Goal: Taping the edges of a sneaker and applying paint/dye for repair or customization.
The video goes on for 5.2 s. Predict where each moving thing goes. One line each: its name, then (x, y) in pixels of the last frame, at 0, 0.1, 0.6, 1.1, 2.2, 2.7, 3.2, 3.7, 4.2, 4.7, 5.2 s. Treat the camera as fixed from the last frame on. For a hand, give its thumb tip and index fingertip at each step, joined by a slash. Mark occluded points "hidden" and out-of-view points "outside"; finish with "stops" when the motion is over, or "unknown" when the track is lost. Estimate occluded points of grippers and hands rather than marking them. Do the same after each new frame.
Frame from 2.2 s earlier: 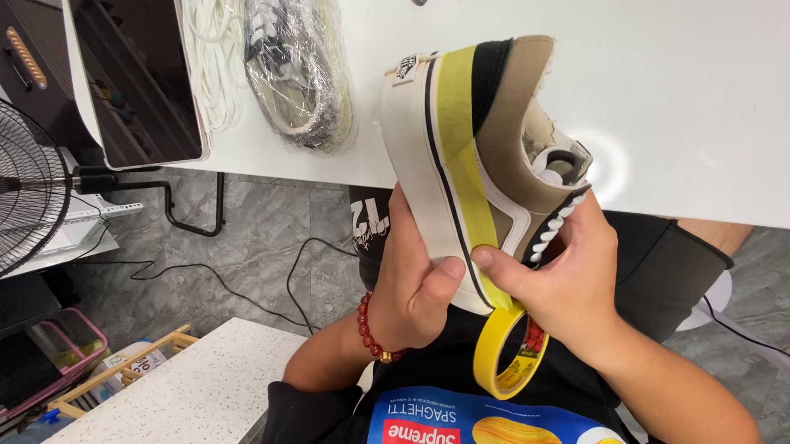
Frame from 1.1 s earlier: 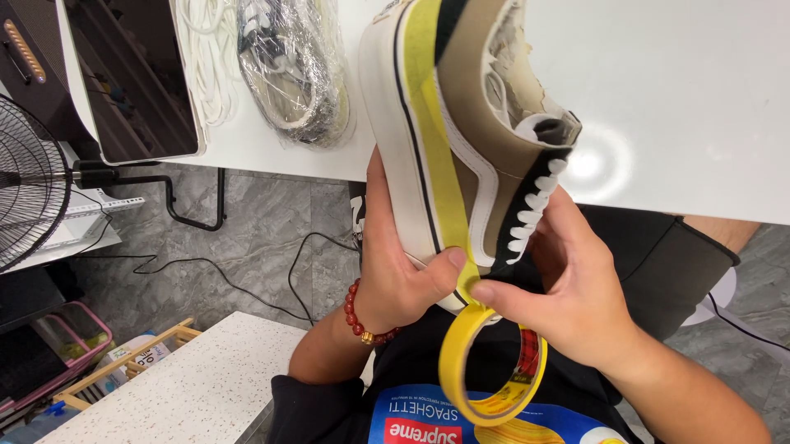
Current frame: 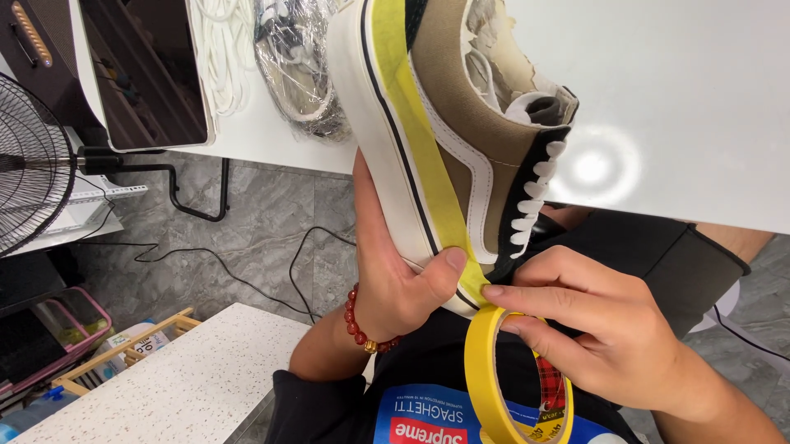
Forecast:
brown and black sneaker with white laces: (454, 142) (456, 145) (472, 135) (481, 134) (479, 133) (488, 134) (473, 133) (467, 139) stops
yellow masking tape roll: (518, 380) (521, 380) (519, 363) (506, 336) (492, 340) (494, 341) (509, 343) (513, 357) (535, 356) (534, 358) (529, 365)
left hand: (451, 253)/(381, 139) (453, 254)/(378, 140) (459, 262)/(379, 129) (457, 247)/(410, 130) (449, 246)/(405, 128) (465, 233)/(408, 129) (453, 227)/(398, 134) (456, 231)/(432, 168) (456, 232)/(430, 165) (462, 258)/(430, 162) (452, 263)/(426, 162)
right hand: (513, 325)/(495, 291) (515, 326)/(494, 293) (520, 314)/(489, 276) (512, 291)/(479, 259) (503, 300)/(470, 261) (505, 302)/(476, 261) (510, 304)/(495, 249) (530, 326)/(492, 278) (563, 331)/(505, 279) (561, 331)/(500, 279) (556, 335)/(492, 284)

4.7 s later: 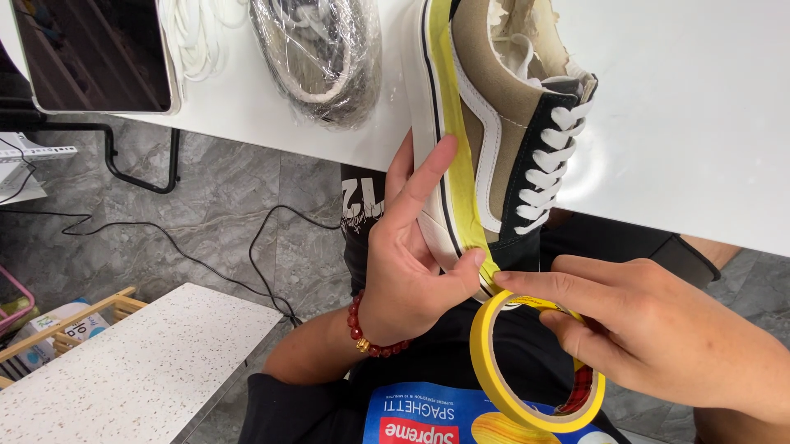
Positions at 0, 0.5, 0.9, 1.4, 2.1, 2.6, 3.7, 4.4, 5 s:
brown and black sneaker with white laces: (499, 130) (495, 129) (495, 130) (489, 130) (482, 134) (524, 80) (491, 96) (503, 98) (512, 109)
yellow masking tape roll: (537, 360) (535, 369) (541, 366) (542, 362) (530, 358) (641, 251) (631, 212) (720, 113) (770, 141)
left hand: (474, 255)/(451, 148) (463, 261)/(446, 149) (463, 257)/(445, 150) (467, 253)/(440, 152) (467, 263)/(423, 133) (568, 198)/(506, 109) (566, 201)/(559, 212) (560, 205)/(571, 208) (583, 210)/(604, 208)
right hand: (565, 333)/(504, 278) (562, 338)/(499, 283) (578, 337)/(509, 281) (575, 330)/(492, 280) (561, 327)/(489, 279) (659, 231)/(625, 211) (579, 232)/(600, 227) (679, 126)/(727, 93) (579, 241)/(608, 214)

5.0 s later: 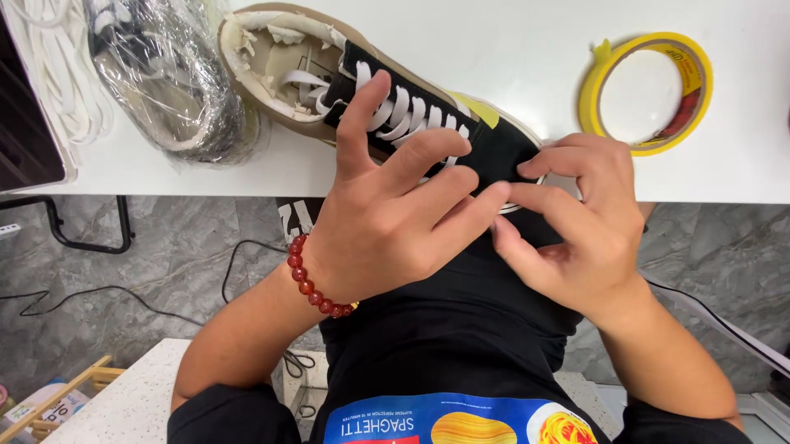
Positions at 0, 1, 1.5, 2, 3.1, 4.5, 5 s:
brown and black sneaker with white laces: (383, 109) (404, 110) (401, 105) (407, 106) (379, 105) (387, 102) (378, 114)
left hand: (472, 197)/(491, 191) (452, 201)/(463, 195) (463, 209)/(470, 201) (462, 209)/(475, 202) (448, 201)/(478, 197) (475, 179)/(478, 185) (443, 219)/(454, 211)
right hand: (488, 223)/(504, 193) (498, 201)/(513, 191) (511, 202)/(525, 182) (511, 201)/(517, 192) (510, 197)/(525, 151) (509, 202)/(529, 158) (491, 206)/(515, 153)

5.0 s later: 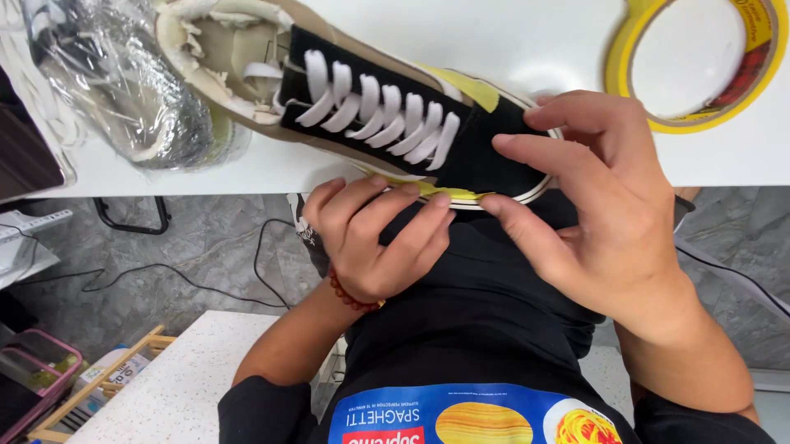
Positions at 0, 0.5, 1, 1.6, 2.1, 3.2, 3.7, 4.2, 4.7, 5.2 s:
brown and black sneaker with white laces: (355, 101) (370, 105) (375, 110) (364, 93) (377, 117) (388, 128) (375, 164) (377, 167) (373, 173) (389, 185)
left hand: (439, 210)/(447, 203) (451, 207)/(458, 199) (447, 212)/(456, 203) (408, 193)/(378, 146) (412, 183)/(437, 151) (422, 205)/(438, 180) (387, 203)/(391, 192) (397, 228)/(346, 166) (314, 190)/(249, 128) (278, 179)/(230, 57)
right hand: (483, 198)/(505, 139) (472, 199)/(517, 119) (463, 195)/(509, 112) (457, 218)/(524, 77) (463, 222)/(537, 191) (470, 227)/(519, 218) (485, 225)/(498, 240) (487, 227)/(494, 240) (479, 226)/(498, 240) (503, 204)/(523, 226)

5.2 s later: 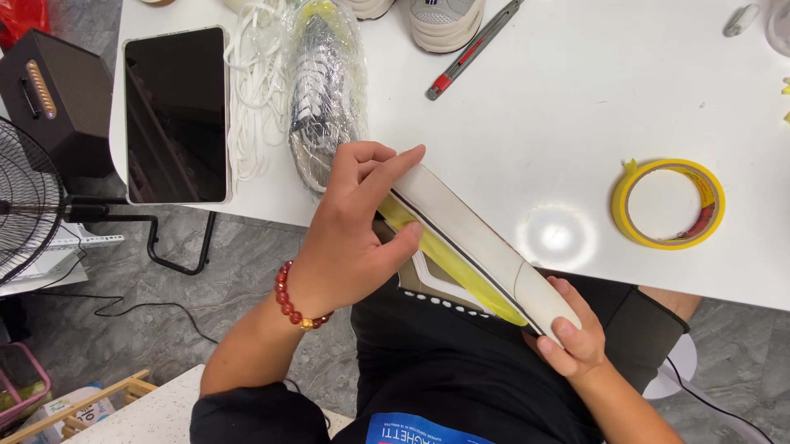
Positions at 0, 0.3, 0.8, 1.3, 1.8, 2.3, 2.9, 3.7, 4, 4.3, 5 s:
brown and black sneaker with white laces: (463, 257) (464, 267) (461, 269) (533, 332) (513, 322) (488, 322) (490, 289) stops
yellow masking tape roll: (668, 203) (668, 203) (668, 203) (668, 203) (668, 168) (659, 210) (537, 380) (511, 385) (526, 384) (522, 405) (529, 387)
left hand: (413, 230)/(419, 154) (402, 260)/(425, 204) (402, 261)/(413, 197) (431, 333)/(435, 277) (480, 296)/(501, 263) (456, 268)/(482, 257) (479, 345)/(474, 312) (492, 364)/(498, 356) (484, 345)/(482, 338) (466, 381)/(455, 371) (497, 370)/(493, 358)
right hand: (535, 298)/(555, 317) (525, 292)/(562, 319) (517, 291)/(558, 315) (688, 283)/(668, 264) (616, 157)/(661, 126) (662, 172)/(667, 178) (547, 341)/(544, 339) (526, 365)/(518, 342) (547, 352)/(536, 334) (548, 363)/(525, 344) (524, 392)/(517, 377)

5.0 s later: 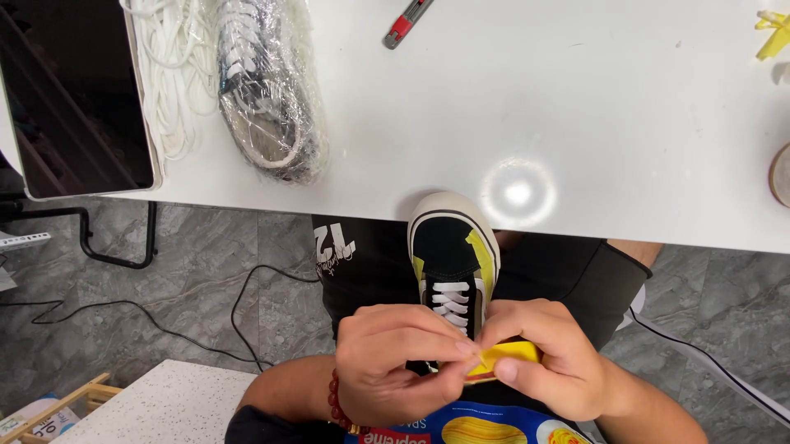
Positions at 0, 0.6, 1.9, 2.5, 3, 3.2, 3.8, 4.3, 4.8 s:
brown and black sneaker with white laces: (453, 274) (453, 274) (453, 274) (453, 274) (453, 274) (453, 274) (452, 296) (430, 377) (459, 373)
yellow masking tape roll: (504, 361) (540, 391) (506, 378) (516, 298) (518, 296) (508, 332) (580, 340) (598, 413) (528, 379)
left hand: (471, 354)/(466, 344) (469, 354)/(461, 348) (474, 343)/(459, 287) (515, 340)/(523, 294) (511, 336)/(504, 320) (494, 315)/(492, 300) (414, 267)/(436, 231) (469, 351)/(455, 323) (468, 377)/(486, 320)
right hand: (499, 368)/(491, 353) (527, 348)/(498, 344) (502, 346)/(487, 346) (524, 338)/(524, 328) (540, 319)/(540, 297) (508, 332)/(501, 298) (547, 297)/(538, 304) (523, 361)/(531, 356) (504, 383)/(522, 380)

